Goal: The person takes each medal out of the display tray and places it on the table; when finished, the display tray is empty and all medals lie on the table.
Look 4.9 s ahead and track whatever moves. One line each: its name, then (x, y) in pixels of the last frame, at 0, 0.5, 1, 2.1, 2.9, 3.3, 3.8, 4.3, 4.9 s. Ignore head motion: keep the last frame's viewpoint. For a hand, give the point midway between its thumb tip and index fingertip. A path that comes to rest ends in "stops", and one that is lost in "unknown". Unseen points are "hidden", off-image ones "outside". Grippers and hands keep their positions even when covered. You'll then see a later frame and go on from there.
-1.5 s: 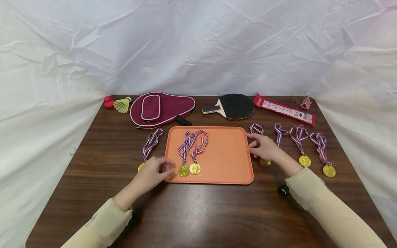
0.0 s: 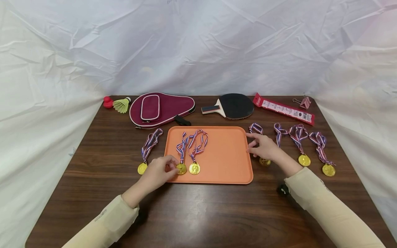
gold medal with striped ribbon: (181, 169) (175, 163) (153, 150) (121, 168) stops
left hand: (179, 169) (172, 163) (148, 150) (116, 167) (116, 169) (125, 156) (174, 158) (190, 169) (193, 169)

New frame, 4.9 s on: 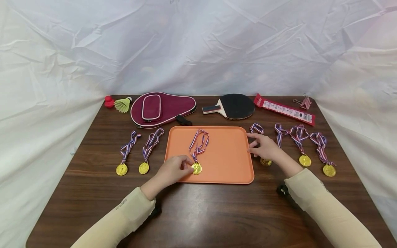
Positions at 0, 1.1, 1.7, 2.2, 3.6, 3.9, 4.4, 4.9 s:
gold medal with striped ribbon: (196, 169) (196, 170) (188, 162) (165, 148) (108, 139) (107, 153) (104, 164) (102, 166)
left hand: (194, 169) (194, 169) (185, 161) (161, 148) (103, 140) (101, 153) (100, 162) (98, 165)

